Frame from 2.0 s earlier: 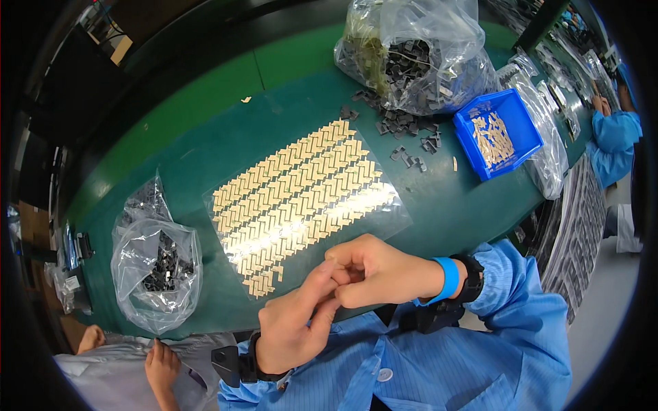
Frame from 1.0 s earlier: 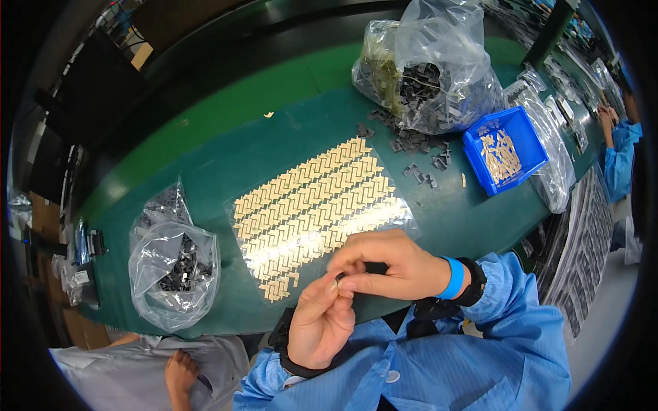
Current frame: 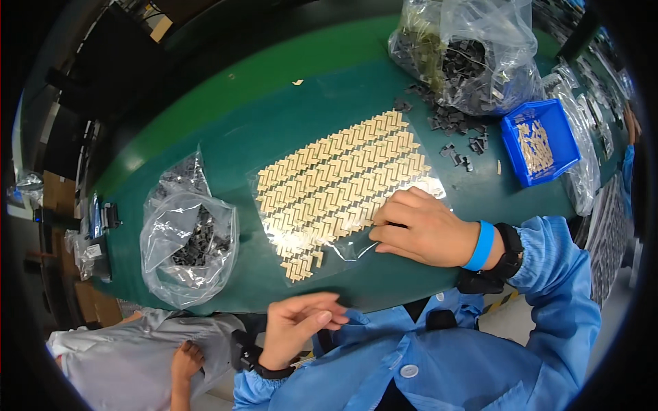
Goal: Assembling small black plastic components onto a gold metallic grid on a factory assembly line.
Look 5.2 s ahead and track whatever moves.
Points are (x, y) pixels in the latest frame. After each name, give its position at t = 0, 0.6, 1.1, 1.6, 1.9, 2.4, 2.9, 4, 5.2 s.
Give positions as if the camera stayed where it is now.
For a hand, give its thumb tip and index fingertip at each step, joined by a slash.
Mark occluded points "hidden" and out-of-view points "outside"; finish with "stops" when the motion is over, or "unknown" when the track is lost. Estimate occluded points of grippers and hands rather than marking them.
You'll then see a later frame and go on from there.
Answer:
clear sheet of gold adhesive pieces: (344, 189) (355, 193) (354, 192) (359, 188) stops
small gold adhesive piece: (319, 258) (330, 258) (344, 258) (360, 258) (360, 270) (396, 289) (396, 281) (400, 279) (395, 263)
left hand: (324, 310)/(330, 294) (327, 272)/(325, 261) (338, 270)/(333, 257) (316, 295)/(342, 303) (362, 299)/(368, 274) (393, 296)/(405, 293) (393, 286)/(403, 278) (397, 288)/(405, 280) (394, 270)/(397, 262)
right hand: (386, 250)/(385, 238) (359, 269)/(354, 253) (349, 263)/(348, 255) (387, 269)/(382, 256) (390, 291)/(386, 277) (409, 288)/(410, 278) (416, 285)/(416, 276) (428, 256)/(425, 256) (415, 269)/(408, 259)

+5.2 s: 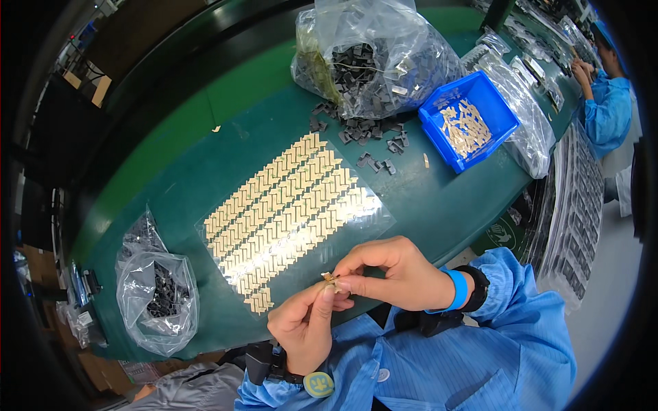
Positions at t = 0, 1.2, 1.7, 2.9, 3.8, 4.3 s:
left hand: (327, 290)/(333, 281) (322, 290)/(321, 276) (324, 290)/(326, 275) (336, 283)/(341, 273) (363, 308)/(378, 303) (359, 302)/(354, 280)
right hand: (346, 286)/(339, 277) (344, 288)/(338, 283) (337, 286)/(327, 282) (469, 144)/(469, 141) (387, 244)/(386, 241) (390, 181)/(372, 140)

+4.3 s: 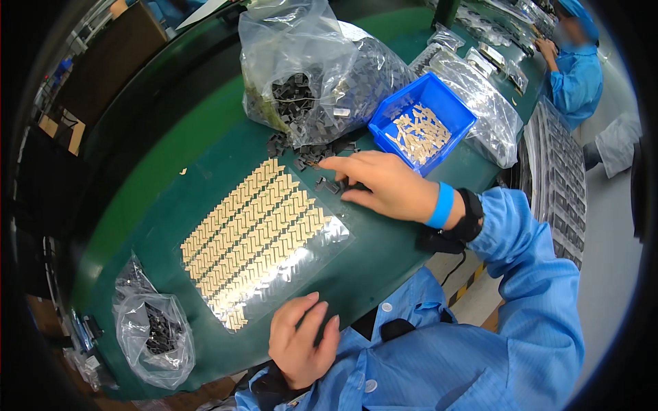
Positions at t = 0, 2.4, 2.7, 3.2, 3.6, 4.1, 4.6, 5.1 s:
left hand: (335, 319)/(324, 301) (310, 309)/(301, 288) stops
right hand: (349, 201)/(323, 165) (321, 288)/(319, 286) (318, 293)/(322, 288) stops

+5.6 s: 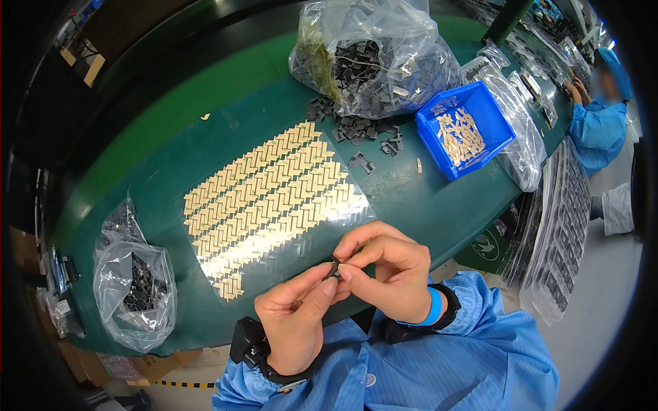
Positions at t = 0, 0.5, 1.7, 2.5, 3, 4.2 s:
small black plastic part: (333, 271) (331, 273) (324, 288) (326, 279) (327, 273) (317, 279)
left hand: (327, 285)/(326, 263) (328, 285)/(326, 262) (325, 297)/(309, 266) (338, 300)/(330, 267) (309, 286)/(322, 262) (293, 288)/(312, 277)
right hand: (342, 272)/(348, 268) (341, 270)/(350, 268) (338, 292)/(330, 272) (340, 295)/(349, 293) (340, 276)/(341, 273) (338, 288)/(349, 278)

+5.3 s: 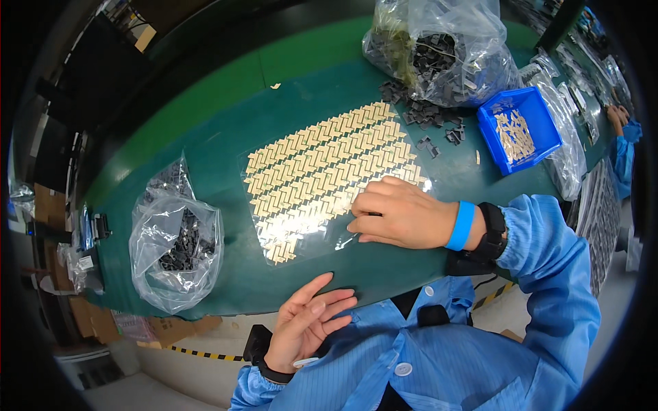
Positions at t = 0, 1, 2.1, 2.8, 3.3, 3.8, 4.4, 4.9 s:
clear sheet of gold adhesive pieces: (334, 180) (337, 195) (345, 185) stops
small gold adhesive piece: hidden hidden hidden hidden (363, 266) (371, 271) (372, 275) (526, 129)
thin black adhesive strip: hidden hidden hidden hidden (375, 266) hidden hidden (347, 267)
left hand: (317, 301)/(329, 275) (307, 278)/(316, 272) (356, 287)/(374, 279) (373, 288)/(379, 274) (358, 275)/(367, 267) (361, 276)/(363, 263) (365, 277)/(367, 260) (343, 277)/(345, 261)
right hand: (369, 241)/(368, 229) (321, 269)/(318, 256) (372, 287)/(369, 276) (385, 282)/(384, 275) (393, 265)/(384, 257) (385, 274)/(381, 267) (382, 275)/(373, 265) (538, 138)/(535, 133)

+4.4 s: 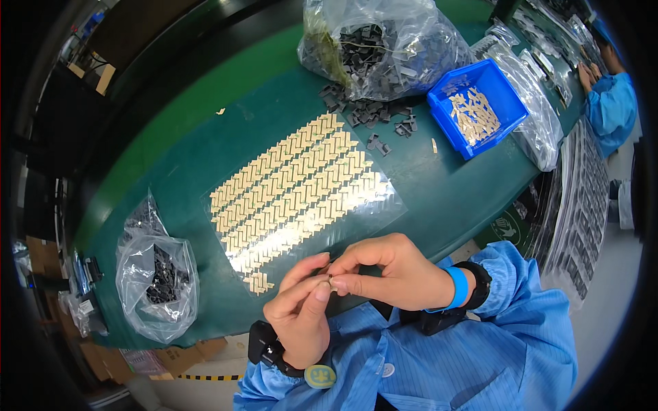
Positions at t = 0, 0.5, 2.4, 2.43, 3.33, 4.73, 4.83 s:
small gold adhesive piece: (332, 286) (482, 107) hidden hidden hidden hidden hidden
small black plastic part: hidden hidden (398, 197) (396, 207) (338, 258) (351, 263) (351, 261)
thin black adhesive strip: hidden (303, 282) (437, 173) (433, 183) hidden (349, 250) (350, 250)
left hand: (325, 289)/(326, 271) (300, 292)/(300, 276) (388, 205)/(396, 186) (382, 217)/(392, 197) (333, 265)/(336, 240) (348, 276)/(344, 250) (346, 277)/(344, 251)
right hand: (341, 285)/(333, 276) (498, 114)/(493, 109) (451, 173)/(443, 174) (446, 183)/(439, 183) (368, 283)/(363, 273) (364, 260)/(362, 257) (364, 260)/(363, 257)

